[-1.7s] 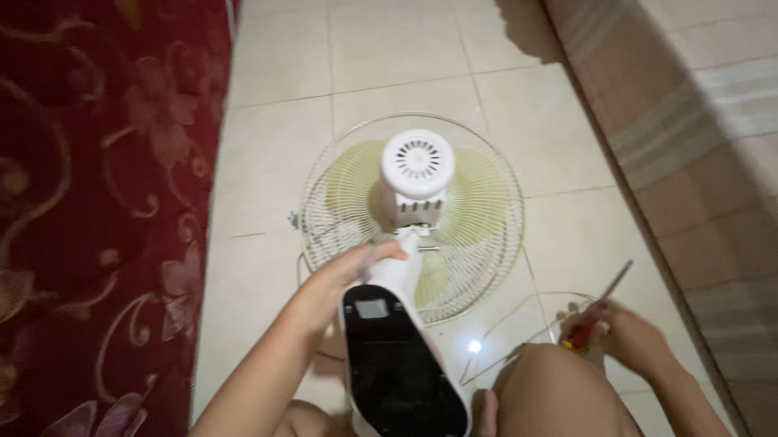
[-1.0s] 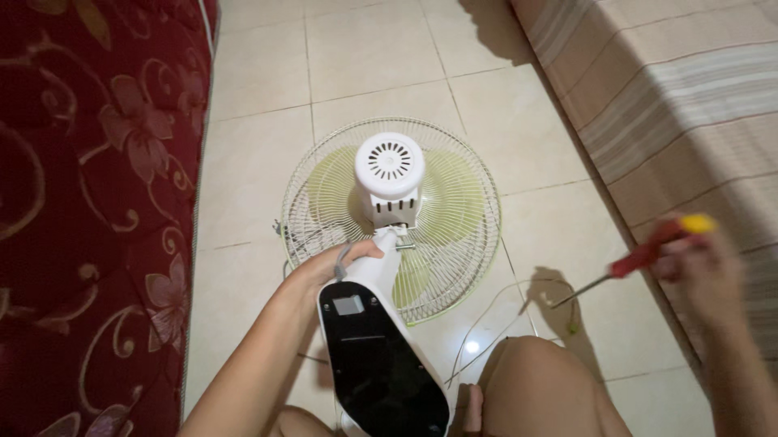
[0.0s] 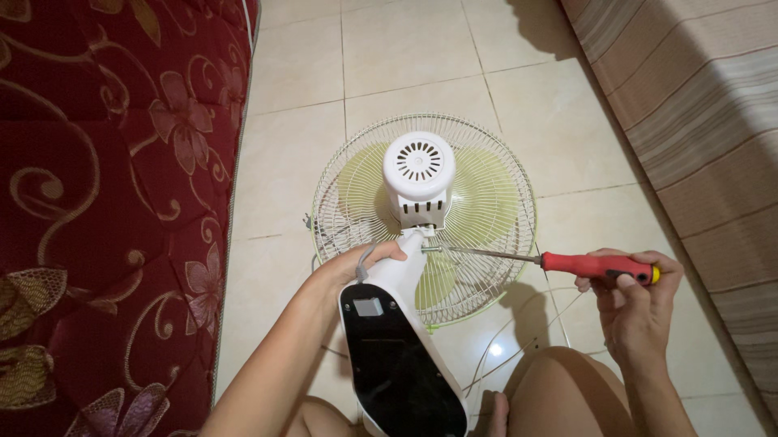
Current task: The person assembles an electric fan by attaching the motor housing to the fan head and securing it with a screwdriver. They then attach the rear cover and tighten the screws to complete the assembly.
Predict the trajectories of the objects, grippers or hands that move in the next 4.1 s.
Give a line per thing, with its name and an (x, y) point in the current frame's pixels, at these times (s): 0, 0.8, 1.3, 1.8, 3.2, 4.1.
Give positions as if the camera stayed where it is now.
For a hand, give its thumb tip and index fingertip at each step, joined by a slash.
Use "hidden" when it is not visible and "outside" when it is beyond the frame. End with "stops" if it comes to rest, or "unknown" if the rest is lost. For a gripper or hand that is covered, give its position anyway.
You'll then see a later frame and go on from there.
red-handled screwdriver: (559, 262) (565, 269) (516, 283) (473, 284) (501, 293) (501, 312)
left hand: (402, 254)/(413, 259) (358, 250)/(369, 263) (376, 249)/(380, 220) (443, 207)/(453, 206) (434, 263)/(447, 262) (476, 285)/(486, 287)
right hand: (622, 276)/(641, 261) (576, 325)/(587, 315) (512, 339)/(532, 344) (487, 319)/(484, 294) (522, 324)/(517, 291) (494, 328)/(506, 287)

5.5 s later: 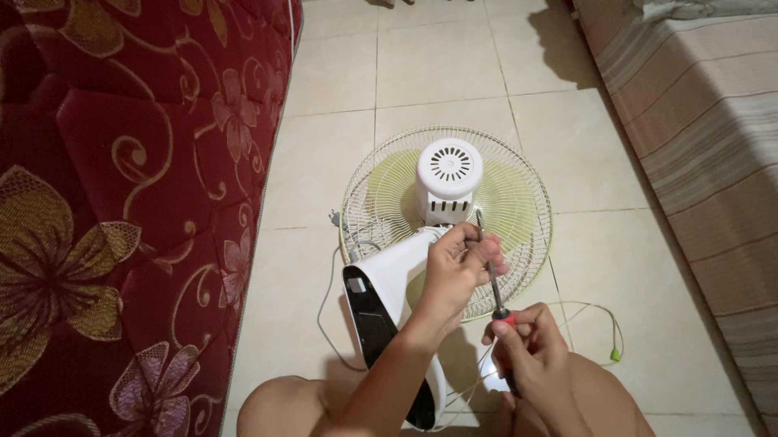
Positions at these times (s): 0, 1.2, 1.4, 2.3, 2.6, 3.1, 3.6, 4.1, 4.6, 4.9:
red-handled screwdriver: (500, 310) (543, 250) (556, 253) (564, 269) (569, 273) (514, 306) (482, 318) (478, 312) stops
left hand: (495, 238)/(493, 244) (428, 233)/(420, 247) (430, 250)/(410, 258) (422, 320)/(353, 283) (412, 315)/(345, 266) (357, 280)/(317, 211) (347, 265)/(319, 194) stops
right hand: (500, 325)/(510, 326) (568, 271)/(553, 244) (587, 279)/(575, 252) (624, 288)/(646, 265) (629, 293)/(652, 275) (552, 337)/(591, 331) (505, 362)/(505, 353) (502, 356)/(504, 346) (499, 353)/(501, 343) (501, 358)/(508, 336)

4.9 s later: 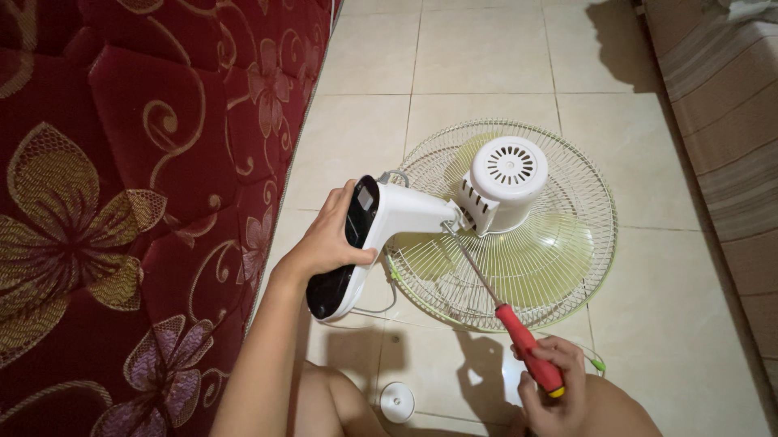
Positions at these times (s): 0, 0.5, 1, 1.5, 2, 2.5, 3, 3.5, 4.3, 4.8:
red-handled screwdriver: (506, 316) (512, 309) (519, 305) (518, 305) (525, 301) (517, 303) (509, 312) (520, 306) (518, 306) (524, 303)
left hand: (372, 258)/(352, 180) (373, 259)/(350, 179) (374, 259)/(351, 179) (373, 261)/(351, 180) (375, 259)/(353, 178) (375, 260)/(353, 178) (376, 259)/(353, 178) (376, 261)/(352, 180) (377, 260)/(352, 180) (391, 258)/(371, 172)
right hand: (524, 370)/(535, 349) (565, 352)/(563, 340) (573, 351)/(569, 337) (574, 347)/(574, 330) (587, 342)/(565, 333) (569, 350)/(562, 333) (528, 368)/(543, 350) (542, 359)/(556, 339) (545, 359)/(565, 343) (562, 346)/(564, 340)

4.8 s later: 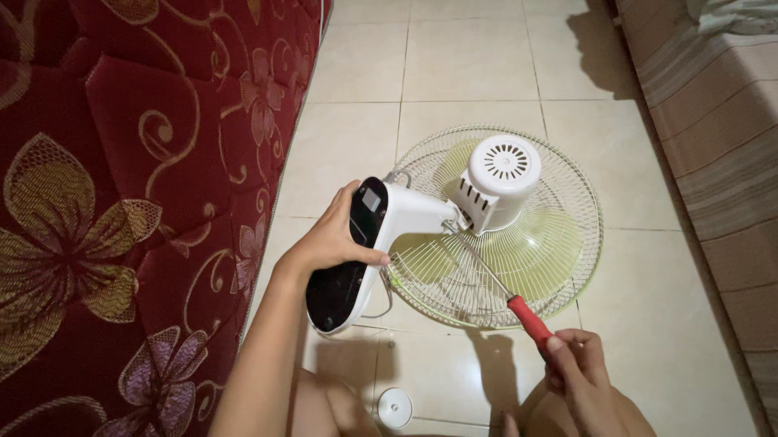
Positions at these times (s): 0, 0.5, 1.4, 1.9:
right hand: (555, 345)/(556, 340) (583, 330)/(580, 327) (555, 352)/(562, 333) (562, 349)/(561, 335)

